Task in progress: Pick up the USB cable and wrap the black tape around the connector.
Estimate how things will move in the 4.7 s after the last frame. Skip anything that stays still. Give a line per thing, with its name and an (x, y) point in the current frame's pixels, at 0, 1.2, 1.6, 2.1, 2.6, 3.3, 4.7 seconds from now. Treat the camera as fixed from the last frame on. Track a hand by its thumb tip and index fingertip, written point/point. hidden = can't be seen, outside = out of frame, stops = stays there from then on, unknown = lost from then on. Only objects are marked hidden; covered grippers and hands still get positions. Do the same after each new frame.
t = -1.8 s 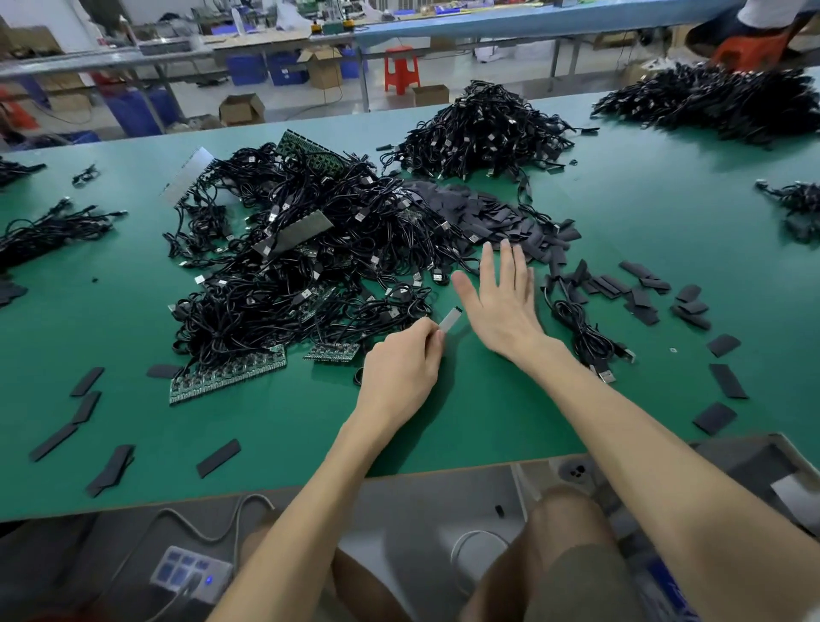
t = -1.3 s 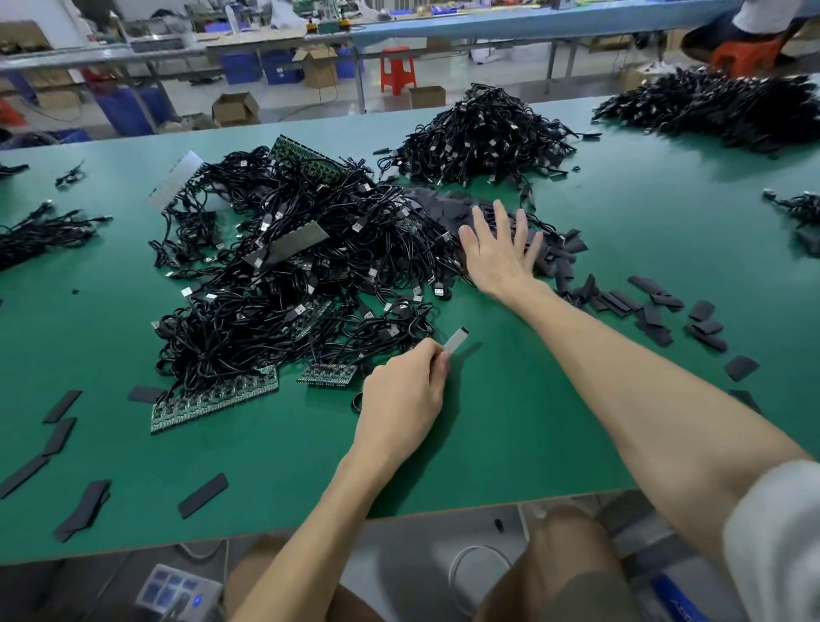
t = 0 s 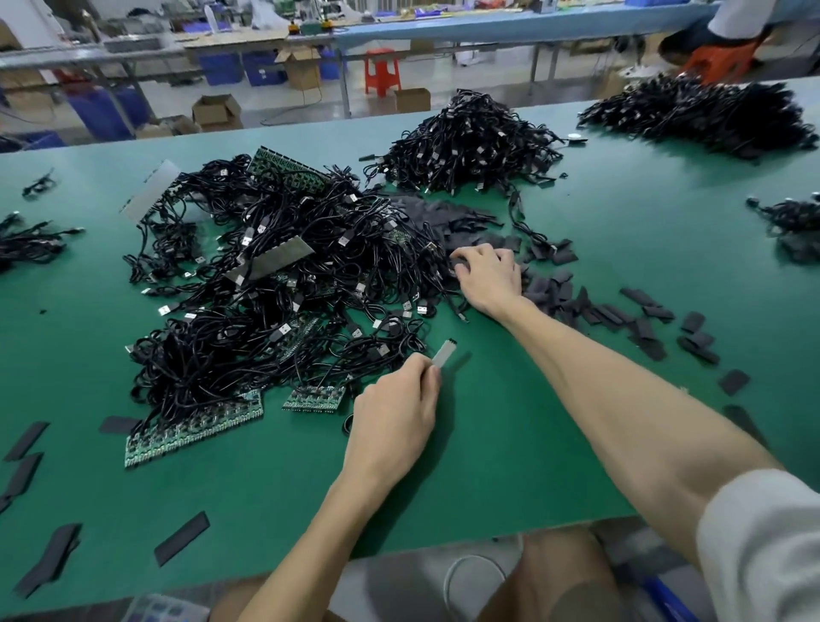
black USB cable with small silver board: (441, 357) (429, 355) (439, 365) (435, 371) (435, 373) (434, 375) (433, 383)
flat black sleeve: hidden (482, 317) (480, 354) (474, 362) (477, 364) (476, 368) (462, 381)
handful of flat black sleeves: (484, 260) (485, 340) stops
left hand: (434, 363)/(428, 384) (423, 365)/(431, 391) (412, 375)/(419, 394) (396, 395)/(413, 396) (393, 396)/(411, 396) (391, 399)/(411, 395) (401, 399)/(424, 396)
right hand: (462, 260)/(453, 254) (466, 311)/(461, 294) (476, 364)/(471, 350) (472, 367)/(465, 358) (470, 368)/(464, 362) (468, 372)/(462, 362) (449, 390)/(444, 382)

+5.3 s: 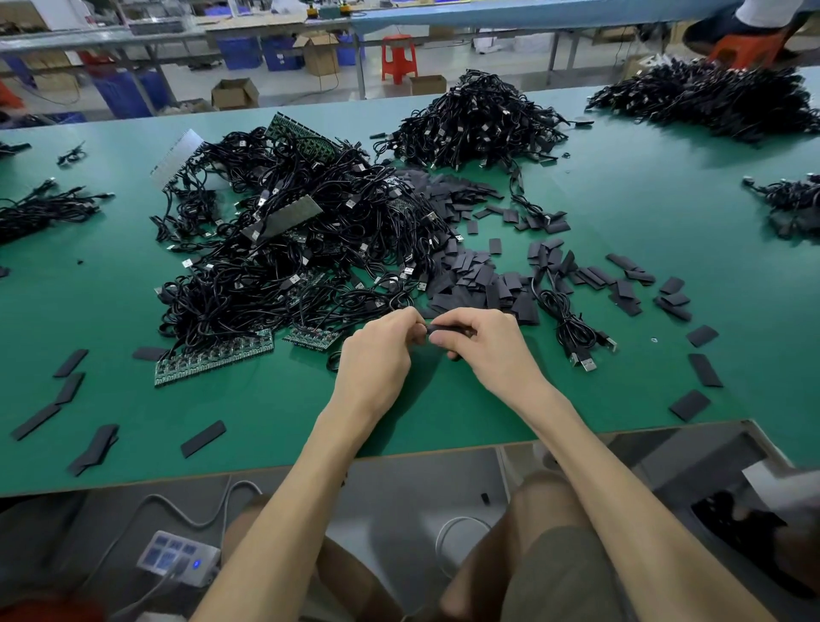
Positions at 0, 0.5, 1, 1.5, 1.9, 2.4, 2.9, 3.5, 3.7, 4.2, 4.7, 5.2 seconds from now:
left hand: (402, 336)/(418, 335) (411, 327)/(423, 339) (410, 326)/(419, 341) (415, 323)/(420, 343) (415, 329)/(415, 341) (413, 326)/(416, 345) (407, 317)/(424, 328) (411, 320)/(420, 329) (409, 321)/(420, 327) (420, 317)/(422, 326) (410, 312)/(417, 320) (411, 313)/(416, 322)
right hand: (432, 336)/(430, 329) (433, 337)/(428, 327) (434, 333)/(429, 323) (431, 335)/(428, 326) (431, 335)/(429, 328) (430, 337)/(427, 326) (434, 332)/(442, 323) (433, 333)/(434, 327) (430, 337)/(431, 329) (429, 340)/(437, 319) (435, 325)/(438, 309) (452, 305)/(440, 311)

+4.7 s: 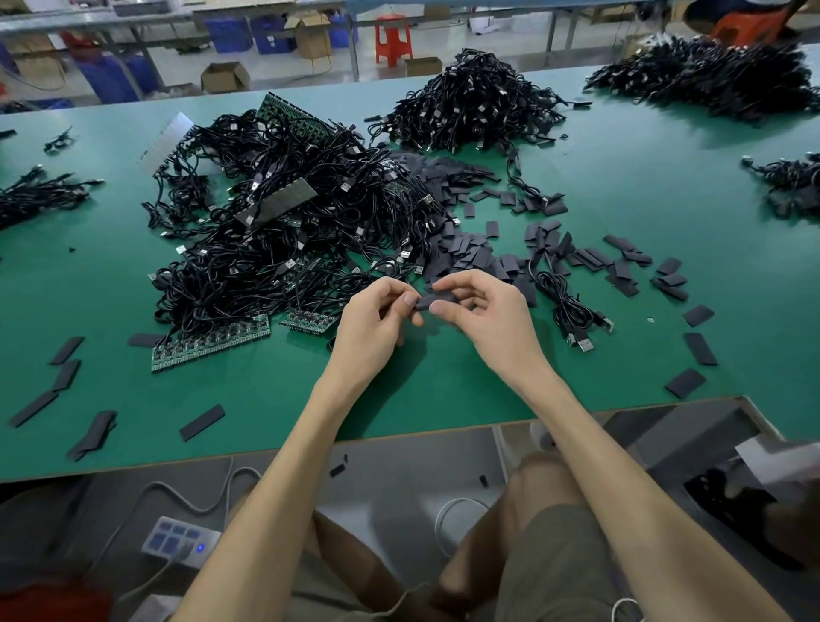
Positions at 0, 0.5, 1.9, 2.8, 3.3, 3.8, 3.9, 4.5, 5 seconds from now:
black USB cable with small silver board: (416, 303) (416, 306) (422, 307) (416, 315) (518, 265) (551, 274) stops
flat black sleeve: (436, 301) (434, 304) (434, 305) (471, 275) (494, 260) (517, 244) stops
short green circuit board strip: (309, 321) (309, 321) (309, 321) (309, 321) (309, 321) (309, 321) (309, 321) (309, 321) (349, 332)
left hand: (408, 294)/(415, 303) (409, 295)/(414, 304) (419, 301)/(418, 305) (428, 329)/(421, 308) (557, 231)/(528, 265) (525, 238)/(540, 231) (467, 245)/(489, 229) (351, 339)/(337, 277) (365, 337)/(353, 309)
right hand: (433, 307)/(436, 291) (450, 287)/(437, 293) (441, 294)/(437, 297) (489, 264)/(467, 278) (463, 300)/(466, 296) (459, 310)/(450, 309) (446, 299)/(448, 297) (451, 300)/(465, 265) (441, 302)/(451, 281)

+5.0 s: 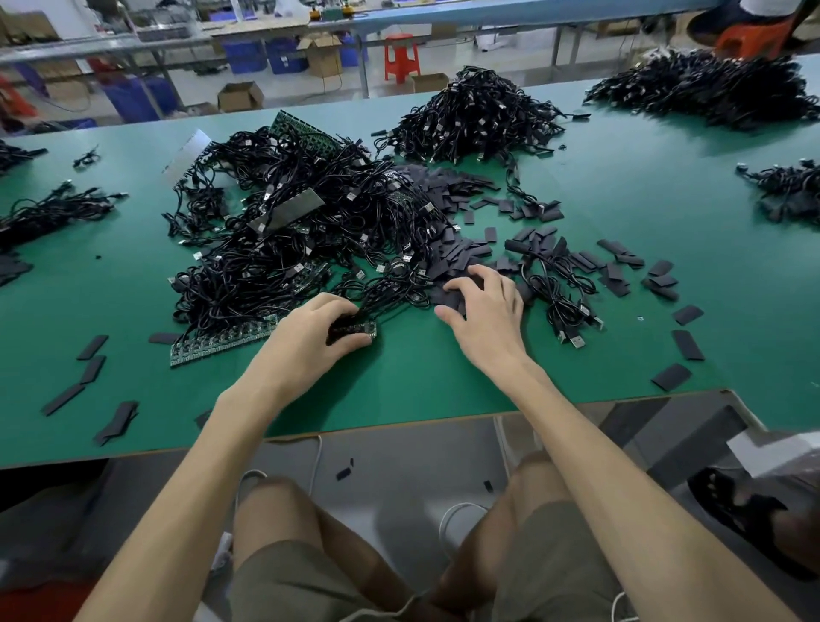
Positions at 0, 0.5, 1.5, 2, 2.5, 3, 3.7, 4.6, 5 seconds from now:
short green circuit board strip: (352, 330) (386, 328) (385, 330) (329, 310) (307, 318) stops
black USB cable with small silver board: hidden (413, 286) (407, 302) (442, 284) (430, 297) (384, 329) (401, 353) (406, 356) (406, 364)
flat black sleeve: hidden hidden hidden hidden hidden hidden (440, 297) (430, 312) (434, 317)
left hand: (368, 335)/(357, 309) (381, 315)/(384, 317) (398, 336)/(397, 331) (340, 316)/(343, 314) (388, 322)/(382, 276) (375, 305)/(379, 321) (385, 313)/(378, 284) (393, 325)/(391, 330) (393, 320)/(387, 336)
right hand: (440, 303)/(450, 284) (407, 332)/(404, 308) (413, 332)/(425, 334) (456, 277)/(460, 283) (440, 288)/(440, 285) (407, 312)/(415, 290) (435, 306)/(440, 284) (422, 322)/(426, 298) (433, 308)/(424, 304)

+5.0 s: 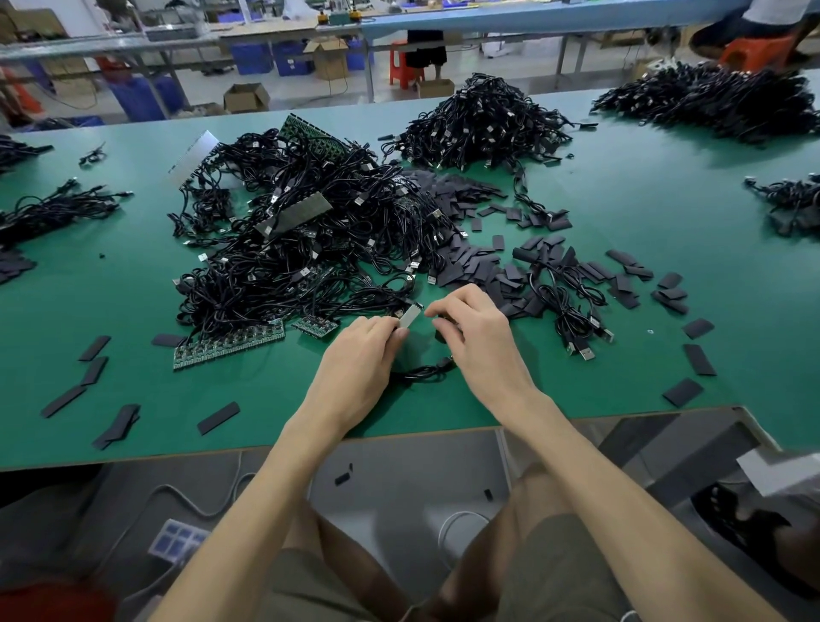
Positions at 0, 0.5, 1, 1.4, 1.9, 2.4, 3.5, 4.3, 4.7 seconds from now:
flat black sleeve: (442, 327) (441, 319) (446, 311) (442, 317) (443, 320) (439, 322) (441, 325) (438, 333) (432, 332)
left hand: (400, 329)/(394, 344) (395, 326)/(392, 343) (373, 337)/(386, 344) (370, 340)/(386, 345) (368, 343)/(387, 347) (369, 344)/(388, 345) (367, 345)/(387, 346) (366, 346)/(385, 346) (385, 337)/(394, 345)
right hand: (441, 318)/(432, 313) (433, 328)/(432, 299) (435, 321)/(435, 310) (430, 326)/(425, 311) (437, 319)/(433, 319) (425, 327)/(421, 308) (434, 326)/(424, 318) (430, 338)/(417, 324) (421, 343)/(414, 323)

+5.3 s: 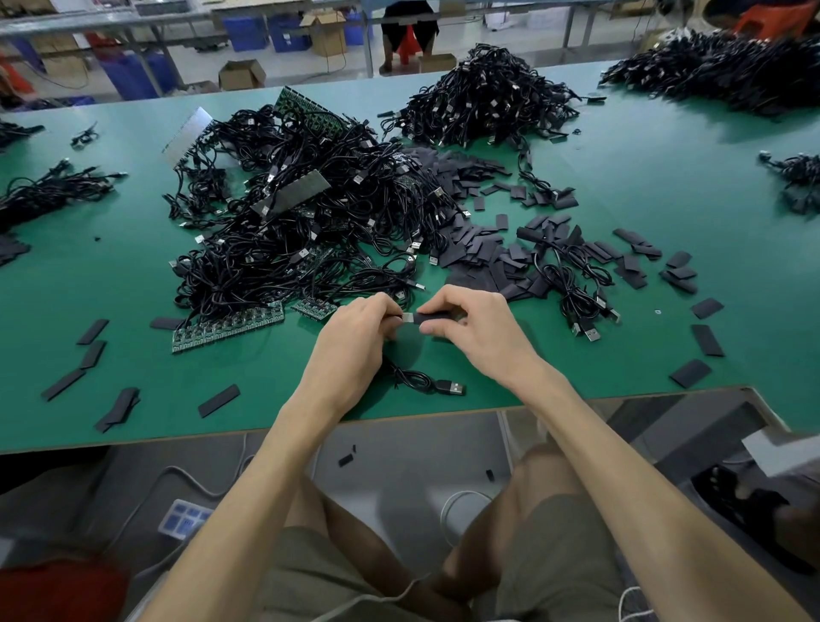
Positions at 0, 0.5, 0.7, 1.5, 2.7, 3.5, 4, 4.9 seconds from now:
black USB cable with small silver board: (409, 377) (404, 385) (405, 392) (405, 394) (405, 396) (406, 396) (405, 396) (401, 389)
flat black sleeve: (434, 317) (431, 316) (432, 312) (430, 308) (427, 316) (425, 322) (421, 323) (416, 313)
left hand: (390, 318)/(394, 320) (392, 317)/(394, 324) (390, 317)/(395, 325) (399, 312)/(397, 331) (402, 318)/(400, 333) (406, 319)/(400, 333) (404, 319)/(400, 333) (374, 324)/(391, 331)
right hand: (423, 329)/(423, 318) (419, 317)/(418, 324) (421, 313)/(418, 313) (420, 314)/(414, 297) (426, 320)/(421, 311) (421, 327)/(426, 315) (419, 327)/(426, 319) (420, 323)/(424, 307)

